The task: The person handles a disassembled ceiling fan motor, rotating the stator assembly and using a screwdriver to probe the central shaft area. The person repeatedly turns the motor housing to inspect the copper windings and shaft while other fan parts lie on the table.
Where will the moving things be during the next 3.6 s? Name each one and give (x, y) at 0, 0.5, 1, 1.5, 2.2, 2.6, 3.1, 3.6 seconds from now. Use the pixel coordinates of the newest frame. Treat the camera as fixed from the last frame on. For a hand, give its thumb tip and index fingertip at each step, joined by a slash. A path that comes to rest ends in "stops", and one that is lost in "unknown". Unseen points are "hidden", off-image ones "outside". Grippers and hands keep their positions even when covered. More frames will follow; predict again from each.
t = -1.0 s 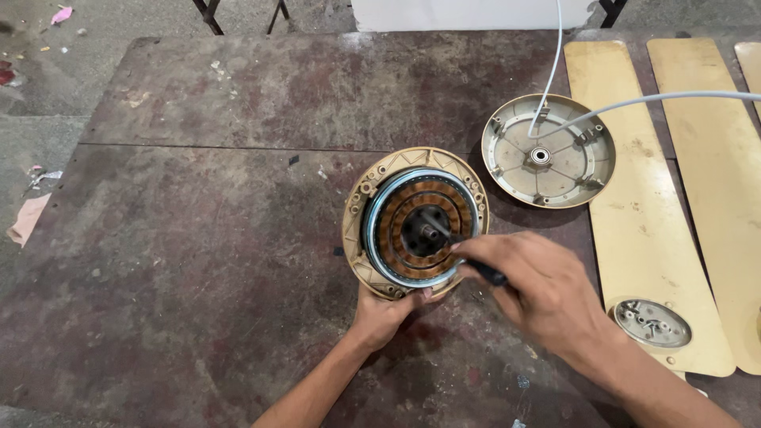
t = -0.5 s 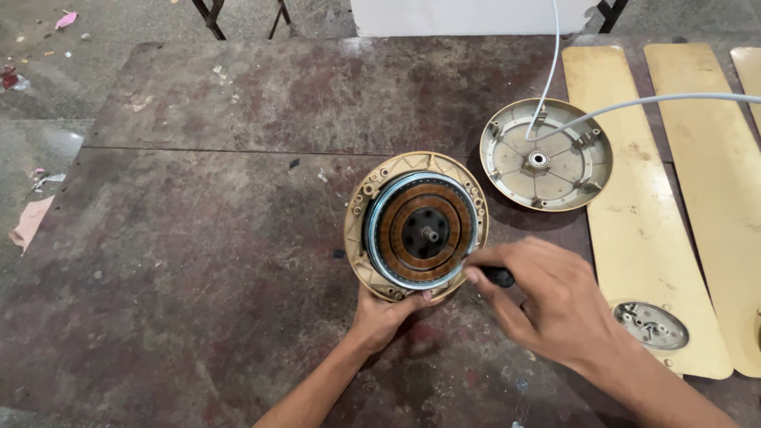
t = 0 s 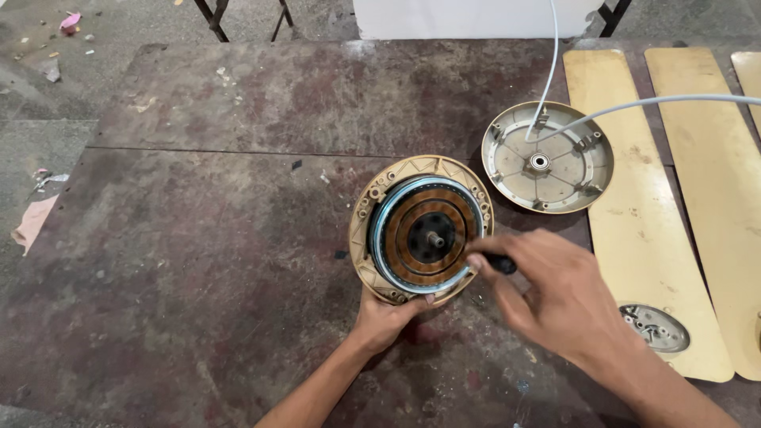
black-handled screwdriver: (476, 253) (468, 261) (472, 265) (473, 252) (471, 273) (582, 231) (552, 230) (549, 229)
right hand: (479, 271)/(474, 247) (473, 278)/(467, 248) (471, 281)/(468, 255) (473, 277)/(466, 246) (478, 276)/(473, 256) (571, 196)/(574, 211) (531, 204)/(564, 228) (530, 202)/(562, 225)

